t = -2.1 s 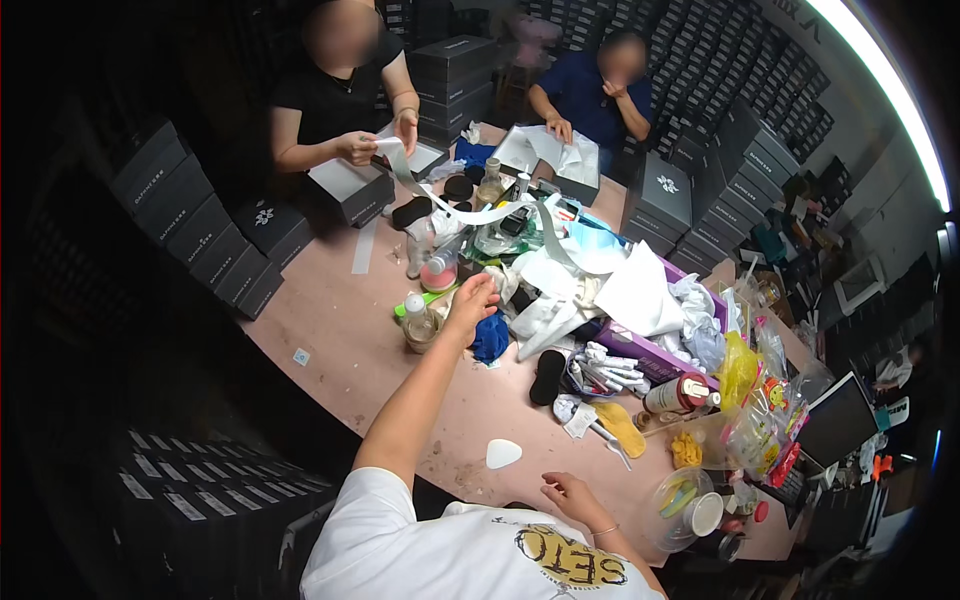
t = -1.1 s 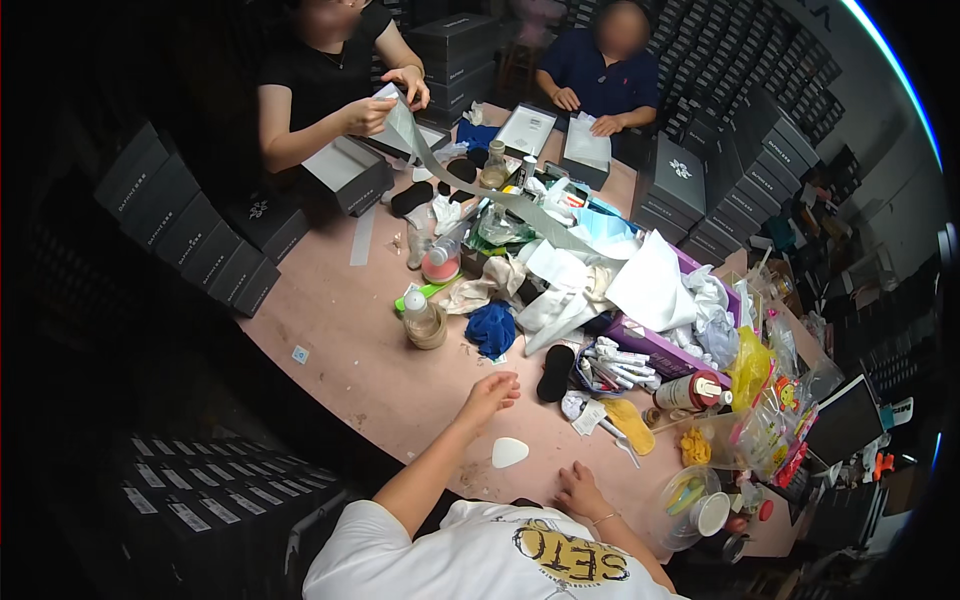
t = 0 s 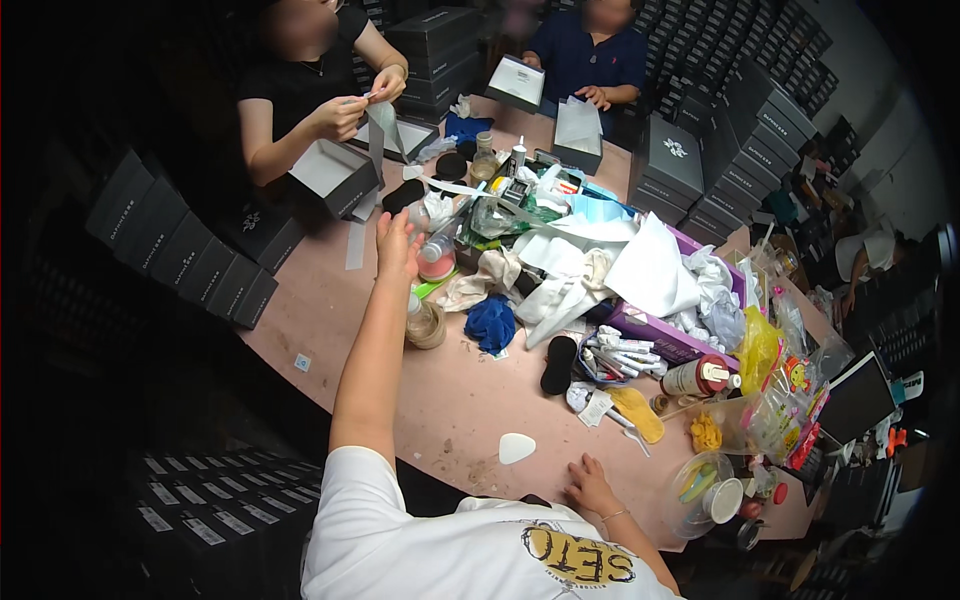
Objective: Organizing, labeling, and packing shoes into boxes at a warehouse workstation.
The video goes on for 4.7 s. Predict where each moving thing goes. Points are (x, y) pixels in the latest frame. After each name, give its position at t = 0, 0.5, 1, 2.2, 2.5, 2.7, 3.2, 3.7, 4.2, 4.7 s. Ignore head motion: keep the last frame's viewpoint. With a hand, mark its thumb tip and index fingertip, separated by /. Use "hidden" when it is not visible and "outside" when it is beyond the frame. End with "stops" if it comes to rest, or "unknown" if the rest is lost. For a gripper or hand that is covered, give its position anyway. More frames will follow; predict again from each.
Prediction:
long white label strip: (480, 192) (480, 192) (488, 240) (572, 233) (611, 419) (605, 484) (628, 485) (647, 493) (662, 486) (636, 486)
left hand: (406, 209)/(390, 210) (387, 195)/(374, 207) (378, 215)/(405, 201) (604, 320)/(612, 326) (587, 491)/(587, 477) (573, 535)/(587, 481) (601, 539)/(607, 526) (580, 532)/(593, 512) (604, 499)/(635, 457) (668, 492)/(668, 482)

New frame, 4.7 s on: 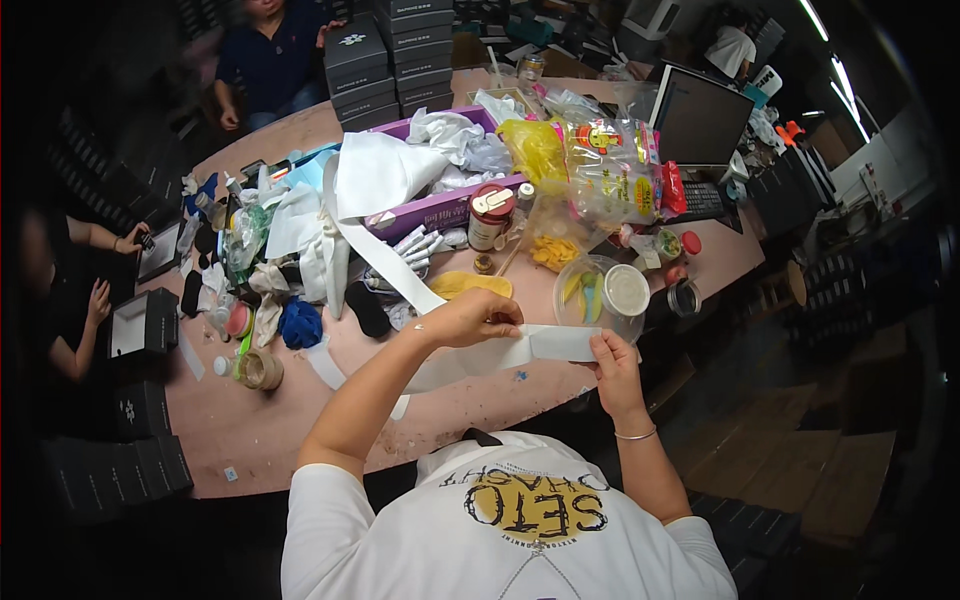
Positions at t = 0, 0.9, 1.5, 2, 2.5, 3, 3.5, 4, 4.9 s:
long white label strip: (458, 360) (524, 366) (524, 366) hidden hidden hidden hidden hidden hidden
short piece of label strip: (562, 343) (668, 403) (732, 454) (810, 343) (832, 328) (840, 295) (842, 281) (829, 260) hidden
left hand: (518, 337)/(516, 327) (632, 444)/(620, 435) (736, 440)/(732, 444) (810, 336)/(808, 337) (832, 320)/(830, 321) (839, 292)/(837, 291) (840, 283)/(838, 277) (829, 260)/(827, 260) (779, 188)/(771, 189)
right hand: (594, 337)/(580, 339) (688, 413)/(674, 409) (737, 466)/(745, 459) (790, 421)/(790, 421) (837, 334)/(836, 327) (842, 298)/(843, 298) (844, 280)/(845, 279) (836, 265)/(833, 252) (784, 196)/(782, 201)

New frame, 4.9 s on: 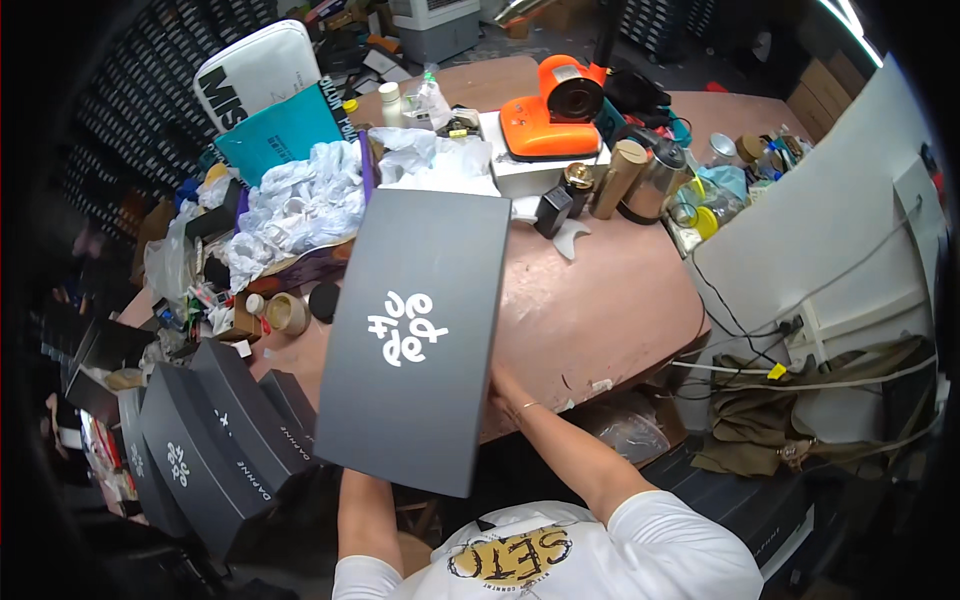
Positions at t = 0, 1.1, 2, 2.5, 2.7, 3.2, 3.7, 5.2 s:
short piece of label strip: hidden (175, 546) (417, 381) (424, 382) (416, 380) (349, 366) (371, 387) (418, 405)
stack of grey shoe boxes: (413, 337) (685, 300) stops
grey shoe box lid: (202, 450) (202, 450) (494, 389) (504, 378) (501, 374) (485, 357) (468, 376) (463, 367)
grey shoe box base: (230, 469) (230, 469) (496, 398) (502, 387) (492, 379) (475, 313) stops
left hand: (351, 376)/(341, 374) (209, 515)/(174, 516) (454, 388)/(431, 381) (456, 389)/(431, 386) (431, 381)/(436, 380) (376, 383)/(366, 367) (374, 397)/(380, 391) (418, 414)/(419, 394)
right hand: (483, 346)/(476, 362) (537, 433)/(537, 439) (519, 410)/(524, 416) (532, 402)/(536, 408) (529, 392)/(526, 400) (498, 403)/(495, 385) (464, 323)/(471, 321) (474, 420)/(474, 412)

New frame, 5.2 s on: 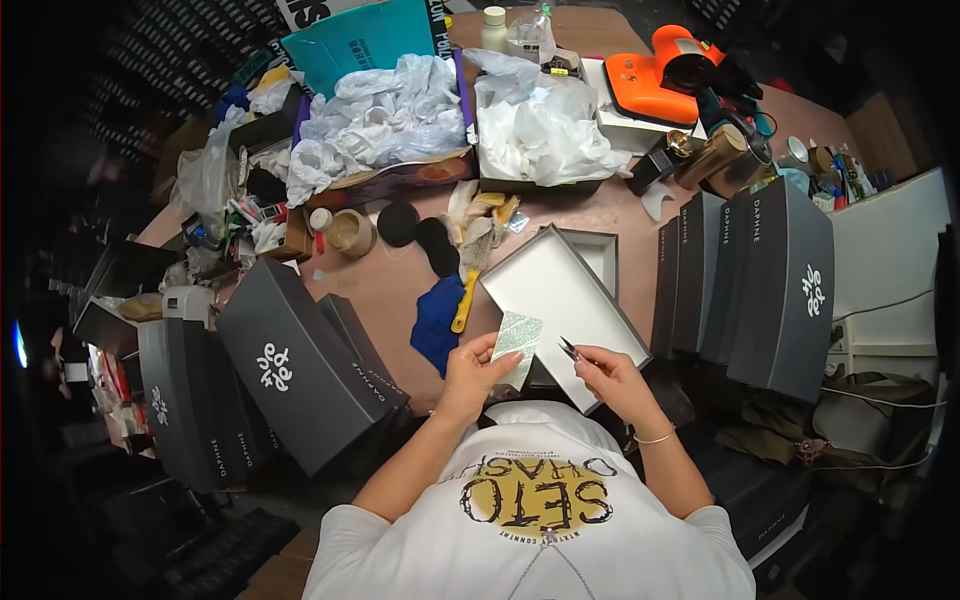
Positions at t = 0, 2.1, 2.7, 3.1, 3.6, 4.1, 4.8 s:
short piece of label strip: (516, 345) (528, 368) (534, 376) (532, 381) (534, 395) (521, 383) (455, 373)
small thread snips: (571, 351) hidden hidden (557, 366) (597, 335) (566, 299) (472, 257)
small pale green sticker: hidden hidden hidden (573, 382) (576, 348) (562, 320) hidden
left hand: (519, 356)/(516, 333) (530, 377)/(529, 358) (538, 388)/(537, 371) (537, 384)/(536, 365) (541, 399)/(543, 383) (529, 386)/(528, 370) (461, 389)/(434, 347)
right hand: (576, 366)/(569, 357) (554, 372)/(546, 383) (552, 376)/(555, 393) (567, 383)/(560, 373) (577, 347)/(580, 351) (562, 325)/(581, 309) (466, 274)/(467, 274)

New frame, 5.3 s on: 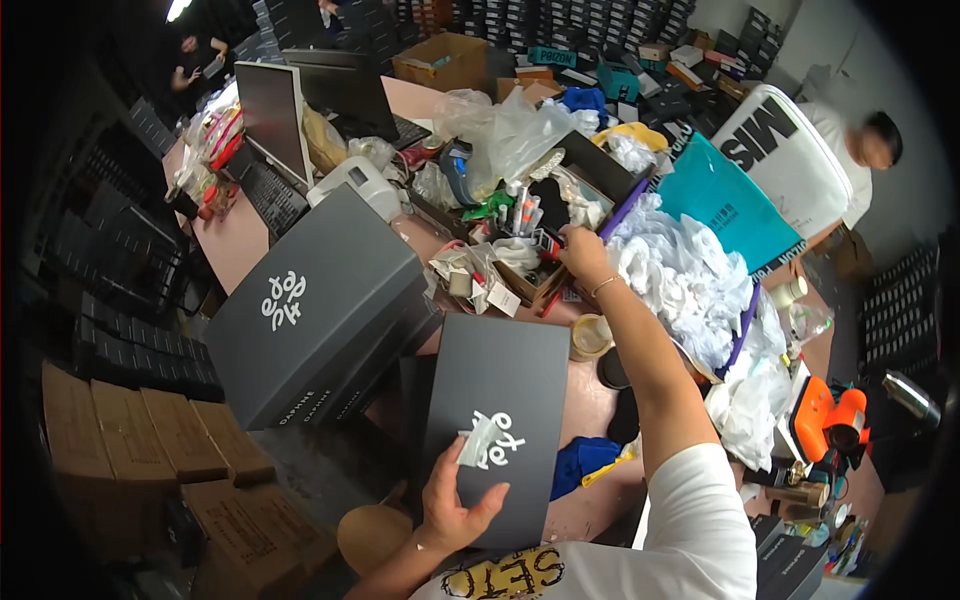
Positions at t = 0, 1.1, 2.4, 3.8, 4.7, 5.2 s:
short piece of label strip: (480, 442) (514, 478) (387, 402) (488, 315) (420, 306) (438, 504)
grey shoe box lid: (497, 432) (497, 432) (497, 426) (516, 475) (611, 484) (511, 476)
grey shoe box base: (495, 442) (495, 442) (490, 453) (503, 498) (459, 540) hidden
small thread snips: (555, 237) (674, 497) (576, 435) (477, 357) (500, 439) (518, 499)
small red tube: hidden (677, 500) (655, 377) stops
left hand: (503, 488)/(459, 439) (519, 509)/(485, 463) (415, 434)/(374, 400) (427, 325)/(469, 306) (423, 333)/(411, 294) (420, 540)/(418, 474)
right hand: (560, 252)/(561, 235) (669, 511)/(685, 498) (562, 442)/(542, 447) (479, 357)/(491, 363) outside (484, 528)/(490, 479)

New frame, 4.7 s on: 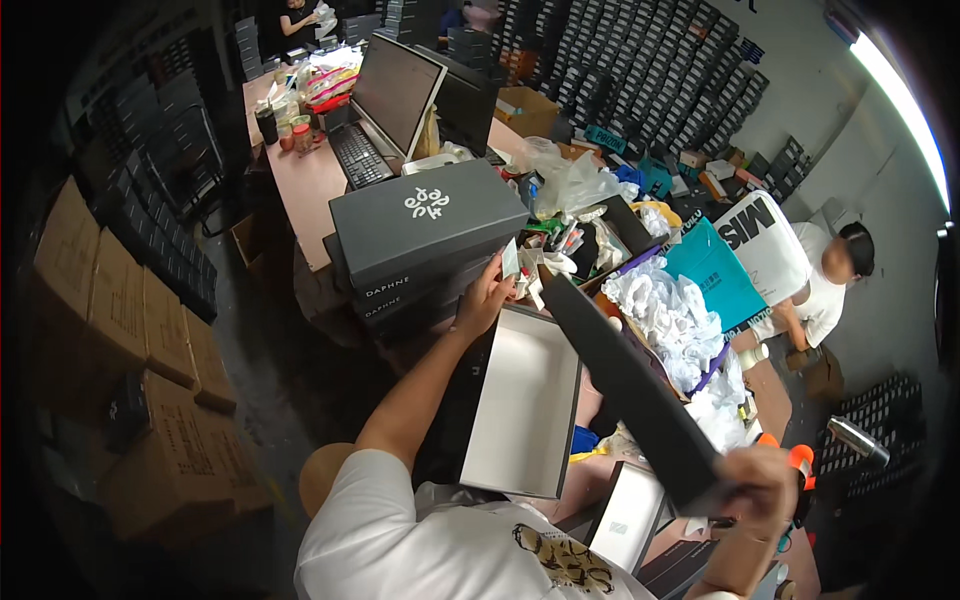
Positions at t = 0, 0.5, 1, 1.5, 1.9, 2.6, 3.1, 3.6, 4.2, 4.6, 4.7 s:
short piece of label strip: (510, 261) (527, 354) (575, 397) (588, 417) (612, 426) (604, 438) (584, 439) (569, 443) (584, 404) (560, 370) (565, 365)
grey shoe box lid: (630, 390) (537, 396) stops
small thread snips: (563, 340) (578, 368) (620, 395) (620, 402) (648, 413) (639, 427) (617, 427) (597, 435) (618, 403) (641, 378) hidden
small pale green sticker: hidden hidden hidden (535, 393) (550, 359) (554, 369) (556, 384) (542, 388) hidden hidden hidden
left hand: (507, 279)/(504, 253) (506, 380)/(515, 333) (518, 389)/(505, 324) (542, 376)/(536, 373) (557, 362)/(559, 350) (547, 389)/(566, 364) (546, 397)/(568, 379) (555, 378)/(562, 355) (578, 409)/(570, 406) (557, 388)/(554, 375) (551, 375)/(551, 353)
right hand: (709, 479)/(719, 474) (552, 384)/(559, 355) (593, 398)/(597, 397) (597, 409)/(602, 409) (620, 415)/(627, 416) (614, 428)/(619, 427) (589, 429)/(596, 426) (578, 433)/(582, 431) (606, 403)/(596, 395) (639, 385)/(642, 374) (634, 391)/(637, 379)

